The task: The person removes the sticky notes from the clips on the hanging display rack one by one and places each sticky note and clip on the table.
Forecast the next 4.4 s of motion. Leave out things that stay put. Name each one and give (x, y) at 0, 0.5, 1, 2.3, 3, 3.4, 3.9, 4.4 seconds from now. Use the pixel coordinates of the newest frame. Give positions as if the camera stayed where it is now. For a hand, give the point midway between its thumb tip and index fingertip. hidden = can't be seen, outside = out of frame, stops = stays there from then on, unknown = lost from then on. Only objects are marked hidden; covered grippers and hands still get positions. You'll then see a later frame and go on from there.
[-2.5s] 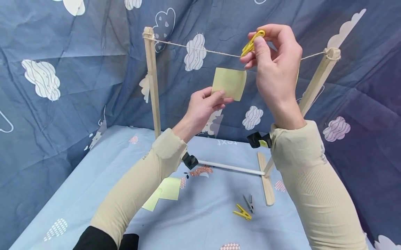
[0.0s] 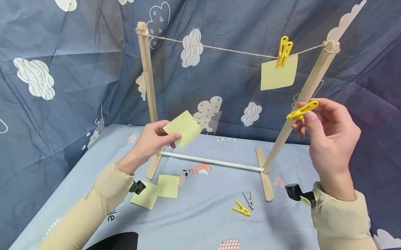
yellow sticky note: (183, 128) (177, 133) (177, 147) (176, 196) (174, 203) (173, 204) (175, 207) (174, 207)
yellow plastic clothespin: (303, 110) (291, 131) (279, 153) (266, 202) (264, 215) (265, 218) (266, 221) (265, 222)
left hand: (186, 134) (180, 139) (179, 148) (178, 190) (175, 197) (174, 200) (177, 205) (177, 202)
right hand: (314, 108) (300, 131) (286, 152) (268, 200) (266, 211) (266, 212) stops

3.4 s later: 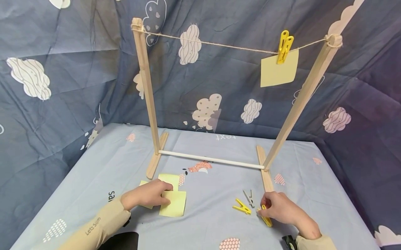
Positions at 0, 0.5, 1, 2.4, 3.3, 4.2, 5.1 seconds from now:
yellow sticky note: (279, 69) (279, 69) (279, 69) (279, 69) (279, 69) (279, 69) (273, 74)
left hand: (174, 200) (177, 204) (177, 202) (183, 195) (225, 108) (253, 84) (275, 80)
right hand: (267, 211) (267, 214) (266, 214) (270, 187) (306, 58) (291, 40) (291, 43)

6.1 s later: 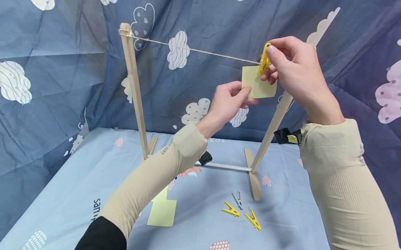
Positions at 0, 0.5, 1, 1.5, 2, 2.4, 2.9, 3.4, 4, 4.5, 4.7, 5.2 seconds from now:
yellow sticky note: (259, 83) (258, 82) (255, 84) (251, 87) (252, 89) (250, 89) (247, 89) (246, 91) (243, 92) (241, 93) (239, 94) (228, 98)
yellow plastic clothespin: (264, 59) (263, 60) (265, 56) (267, 53) (272, 49) (274, 47) (275, 49) (276, 46) (275, 42) (274, 43) (274, 44) (282, 52)
left hand: (259, 88) (257, 90) (254, 91) (251, 95) (251, 96) (249, 96) (247, 97) (245, 99) (243, 100) (241, 101) (239, 102) (229, 106)
right hand: (273, 49) (270, 52) (273, 45) (277, 42) (284, 36) (287, 32) (290, 33) (292, 30) (289, 25) (289, 25) (290, 27) (299, 39)

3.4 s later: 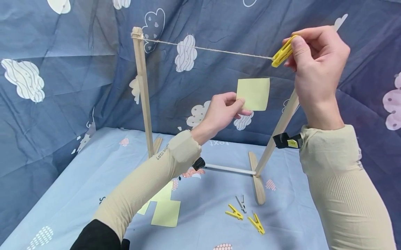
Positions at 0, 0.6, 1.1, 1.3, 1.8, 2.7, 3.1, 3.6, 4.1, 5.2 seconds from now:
yellow sticky note: (253, 94) (251, 95) (248, 96) (246, 97) (236, 101) (204, 122) (193, 131) (184, 148) (182, 170) (182, 190)
yellow plastic clothespin: (284, 51) (283, 47) (282, 48) (282, 49) (290, 57) (297, 82) (301, 101) (291, 126) (271, 155) (246, 228)
left hand: (251, 102) (250, 103) (247, 104) (246, 104) (235, 109) (203, 126) (192, 135) (183, 152) (180, 172) (184, 186)
right hand: (301, 36) (298, 31) (298, 32) (299, 33) (307, 45) (311, 72) (313, 92) (302, 121) (278, 153) (246, 234)

